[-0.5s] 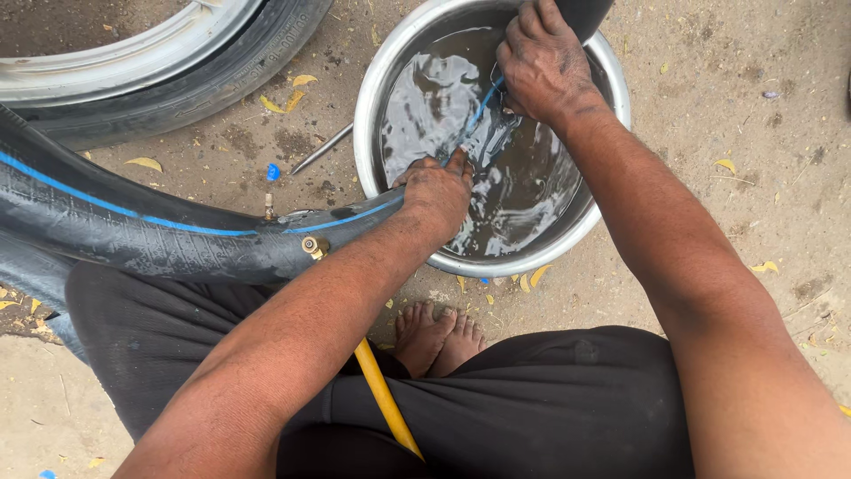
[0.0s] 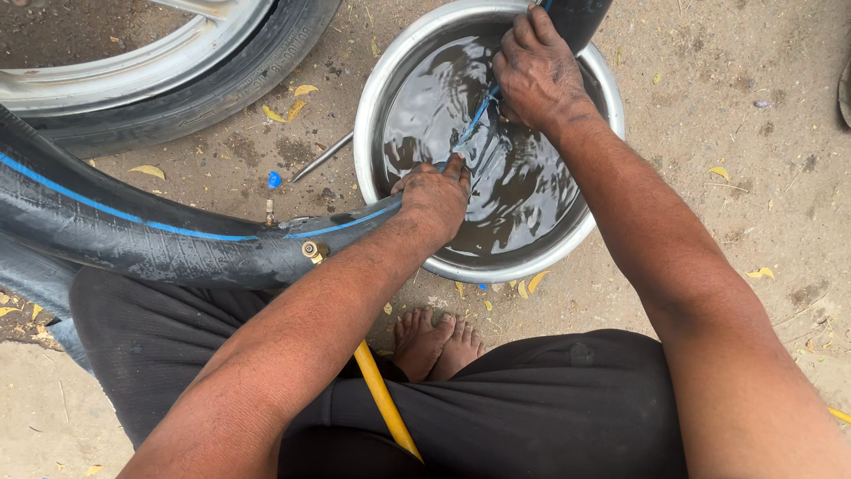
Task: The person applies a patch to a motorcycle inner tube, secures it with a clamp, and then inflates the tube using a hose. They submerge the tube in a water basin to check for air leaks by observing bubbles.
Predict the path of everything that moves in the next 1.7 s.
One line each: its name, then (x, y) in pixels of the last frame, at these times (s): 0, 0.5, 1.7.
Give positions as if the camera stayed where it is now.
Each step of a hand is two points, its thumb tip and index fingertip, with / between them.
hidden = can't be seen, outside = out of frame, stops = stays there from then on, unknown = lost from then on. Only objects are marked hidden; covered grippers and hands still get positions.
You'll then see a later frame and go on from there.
black inner tube with blue stripe: (226, 253) (228, 245) (274, 189)
left hand: (432, 221)/(462, 173) (436, 218)/(463, 169) (165, 106)/(48, 89)
right hand: (514, 108)/(512, 57) (515, 110)/(515, 59) (616, 87)/(600, 37)

